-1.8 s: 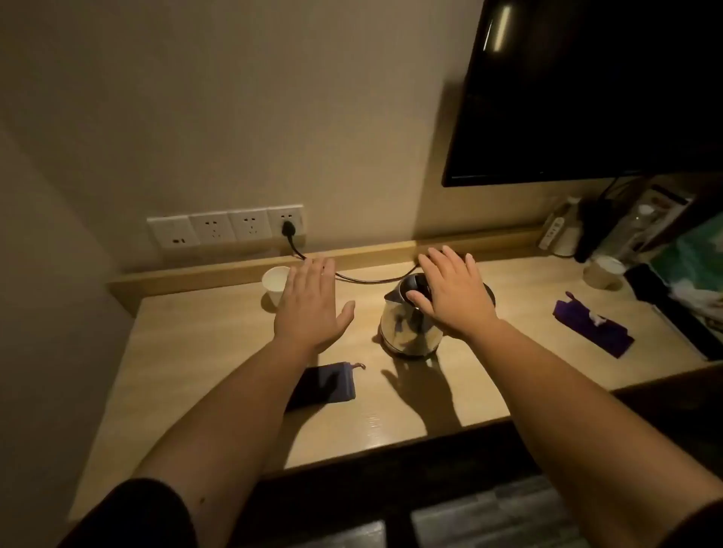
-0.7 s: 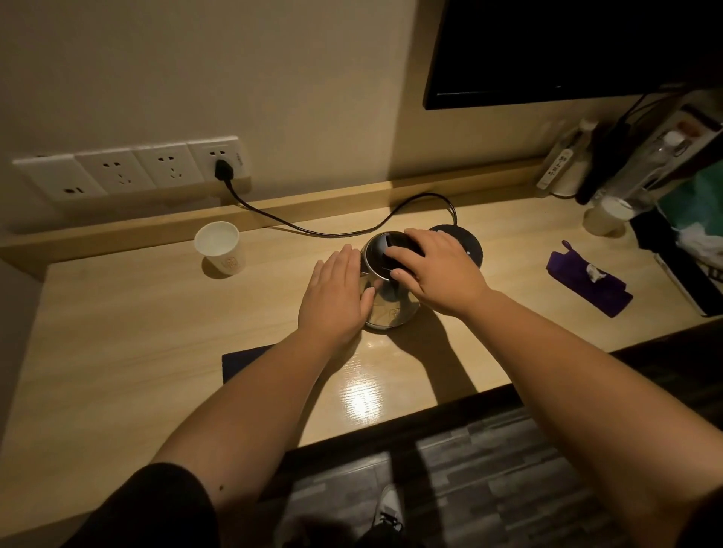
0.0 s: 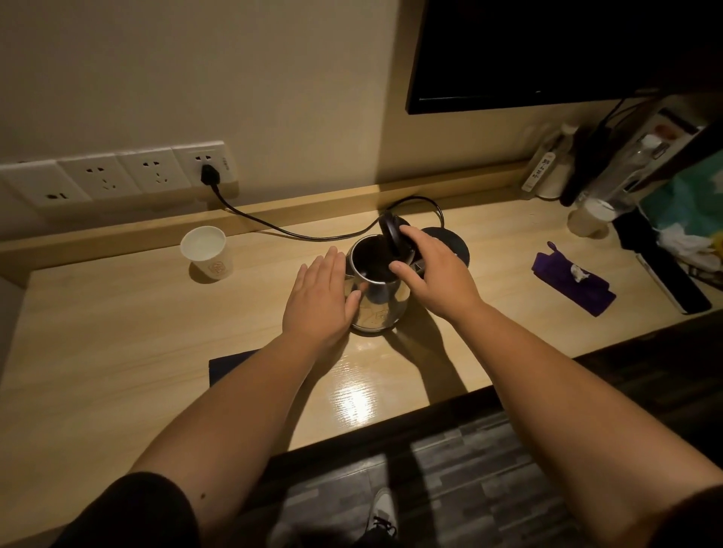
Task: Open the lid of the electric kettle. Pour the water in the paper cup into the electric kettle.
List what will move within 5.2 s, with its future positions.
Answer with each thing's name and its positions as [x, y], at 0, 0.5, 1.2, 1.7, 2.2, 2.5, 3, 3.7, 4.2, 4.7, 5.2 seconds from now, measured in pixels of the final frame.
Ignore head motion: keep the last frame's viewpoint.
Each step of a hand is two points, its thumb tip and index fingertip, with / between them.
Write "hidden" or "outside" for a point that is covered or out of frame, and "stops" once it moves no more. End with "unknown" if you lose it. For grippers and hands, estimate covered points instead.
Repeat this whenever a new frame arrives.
steel electric kettle with black lid: [378, 288] [381, 288] [385, 265] stops
white paper cup with red logo: [208, 252] [208, 252] [208, 252] [208, 252] [208, 252] [208, 252] [208, 252] [211, 247] [235, 259] [279, 279] [350, 297]
left hand: [357, 286]/[341, 250] [355, 286]/[341, 250] [348, 297]/[326, 256] [275, 350]/[238, 306] [187, 330]/[150, 296] [192, 295]/[161, 265] [219, 272]/[181, 243] [220, 264]/[195, 238] [243, 280]/[220, 247] [284, 305]/[263, 261] [354, 323]/[337, 274]
right hand: [394, 262]/[403, 226] [424, 252]/[427, 236] [426, 286]/[441, 262] [308, 342]/[315, 301] [230, 310]/[241, 273] [230, 278]/[245, 249] [234, 274]/[249, 250] [223, 266]/[229, 243] [246, 282]/[254, 256] [282, 305]/[295, 274] [365, 313]/[362, 297]

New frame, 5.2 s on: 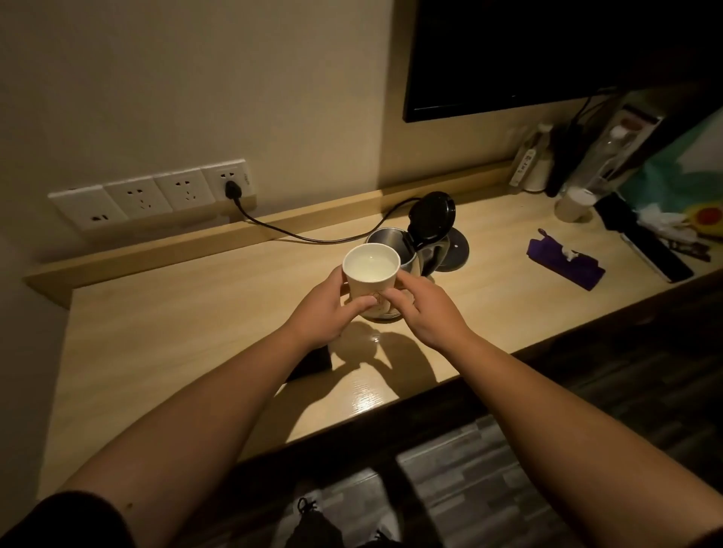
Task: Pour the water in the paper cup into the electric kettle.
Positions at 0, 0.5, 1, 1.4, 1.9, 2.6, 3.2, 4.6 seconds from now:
white paper cup with red logo: [372, 276] [397, 276] [395, 274] [396, 272] [395, 273] [395, 274] [396, 274] [382, 266]
left hand: [378, 296]/[358, 259] [403, 289]/[388, 260] [397, 282]/[381, 256] [397, 275]/[384, 252] [396, 271]/[382, 257] [394, 269]/[382, 257] [395, 269]/[384, 257] [378, 262]/[375, 243]
right hand: [386, 288]/[381, 277] [414, 278]/[410, 268] [413, 270]/[409, 268] [416, 263]/[411, 264] [415, 260]/[409, 265] [413, 258]/[409, 268] [415, 257]/[410, 268] [399, 262]/[395, 264]

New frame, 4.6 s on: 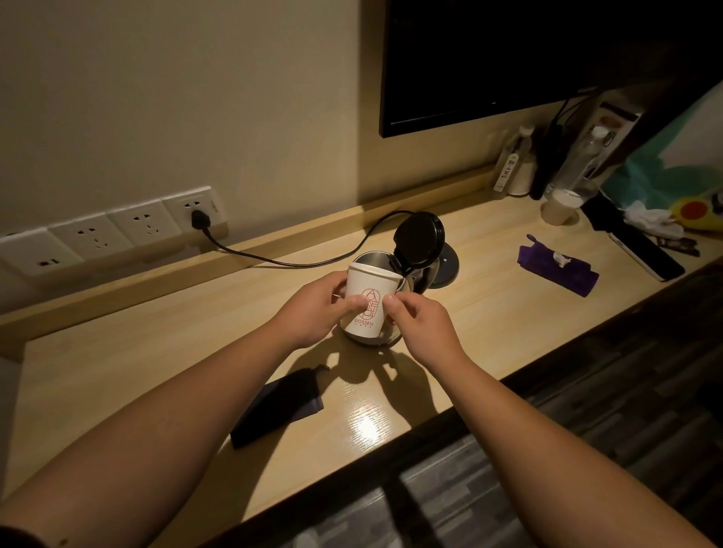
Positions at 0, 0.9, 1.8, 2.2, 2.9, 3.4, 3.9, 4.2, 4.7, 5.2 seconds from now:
white paper cup with red logo: [369, 299] [347, 291] [346, 286] [347, 282] [347, 282] [348, 280] [349, 280] [350, 278] [352, 274] [354, 270]
left hand: [364, 296]/[360, 273] [345, 288]/[353, 271] [341, 279]/[353, 271] [345, 275]/[353, 271] [348, 276]/[350, 276] [350, 276]/[356, 271] [352, 274]/[360, 266] [353, 274]/[360, 266] [355, 270]/[362, 263] [359, 264]/[365, 258]
right hand: [388, 295]/[383, 294] [366, 292]/[358, 298] [360, 289]/[353, 299] [363, 287]/[354, 297] [360, 288]/[352, 297] [363, 289]/[351, 296] [365, 288]/[351, 295] [365, 286]/[350, 292] [362, 286]/[348, 290] [362, 284]/[352, 286]

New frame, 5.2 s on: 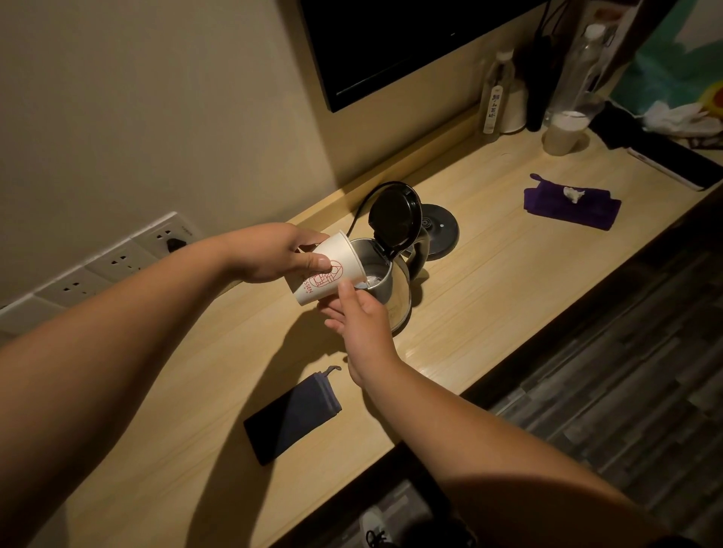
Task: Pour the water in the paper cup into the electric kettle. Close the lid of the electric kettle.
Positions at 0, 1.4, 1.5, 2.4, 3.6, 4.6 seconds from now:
white paper cup with red logo: [329, 269] [298, 271] [278, 285] [177, 348] [193, 306] [196, 310]
left hand: [330, 263]/[340, 252] [303, 299]/[281, 248] [286, 316]/[256, 265] [191, 364]/[161, 339] [204, 328]/[176, 305] [196, 375]/[153, 350]
right hand: [341, 282]/[331, 287] [325, 286]/[327, 249] [308, 303]/[307, 256] [195, 357]/[197, 327] [215, 323]/[220, 294] [234, 356]/[236, 311]

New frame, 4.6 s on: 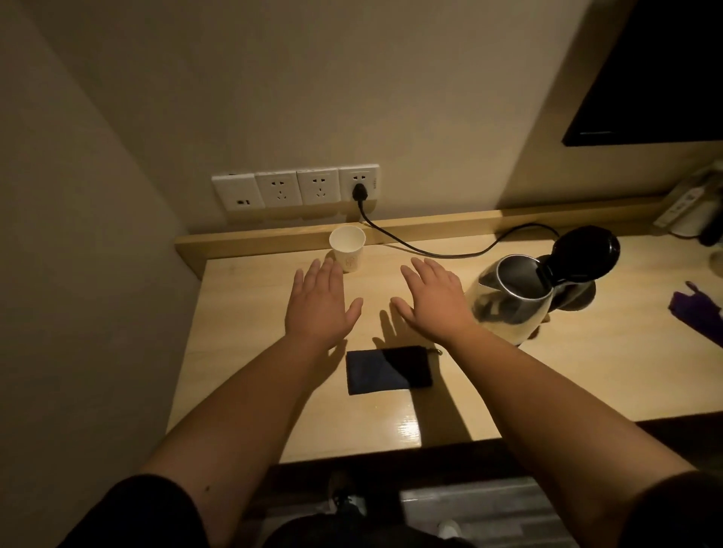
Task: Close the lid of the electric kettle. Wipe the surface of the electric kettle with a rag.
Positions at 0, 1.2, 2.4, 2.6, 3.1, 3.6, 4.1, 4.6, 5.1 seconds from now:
steel electric kettle with black lid: [515, 296] [512, 305] [501, 307] [501, 307] [500, 307] [495, 306] [510, 301] stops
dark blue cloth rag: [389, 369] [389, 369] [389, 369] [389, 369] [389, 369] [389, 369] [405, 368] [405, 367] [405, 382]
left hand: [361, 293]/[336, 258] [506, 309]/[493, 266] [491, 314]/[492, 268] [490, 315]/[491, 270] [489, 316]/[491, 269] [448, 328]/[444, 284] [397, 383]/[387, 347] [408, 382]/[397, 344] [403, 397]/[397, 365]
right hand: [392, 295]/[404, 262] [601, 270]/[608, 246] [523, 292]/[518, 277] [523, 292]/[518, 278] [524, 291]/[516, 279] [520, 295]/[513, 274] [429, 387]/[421, 361] [415, 381]/[410, 352] [419, 400]/[414, 370]

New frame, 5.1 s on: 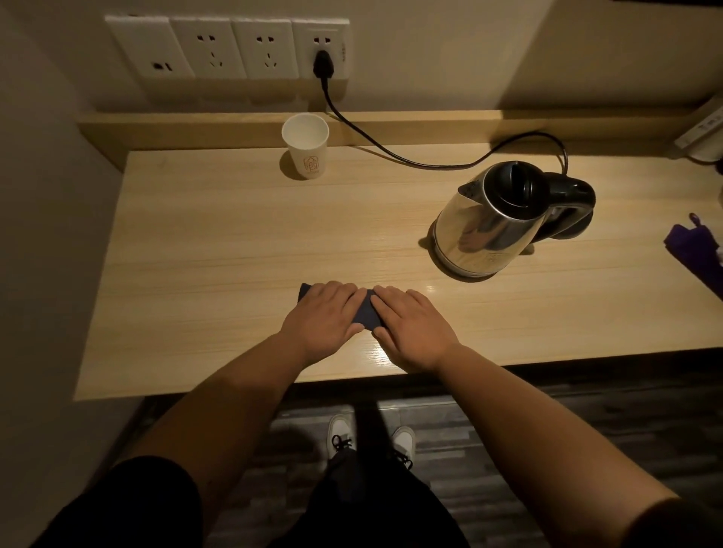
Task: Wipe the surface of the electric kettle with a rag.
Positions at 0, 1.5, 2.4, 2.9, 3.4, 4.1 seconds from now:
steel electric kettle with black lid: [495, 221] [492, 227] [484, 225] [480, 221] [490, 207] [498, 216]
dark blue cloth rag: [364, 308] [544, 223] [469, 258] [495, 231] [562, 181] [619, 113]
left hand: [361, 325]/[358, 290] [460, 236]/[436, 213] [415, 269]/[392, 253] [433, 244]/[406, 216] [471, 202]/[448, 172] [505, 151]/[495, 110]
right hand: [377, 329]/[376, 296] [542, 207]/[546, 166] [511, 199]/[531, 161] [515, 205]/[533, 186] [540, 180]/[540, 177] [554, 188]/[545, 185]

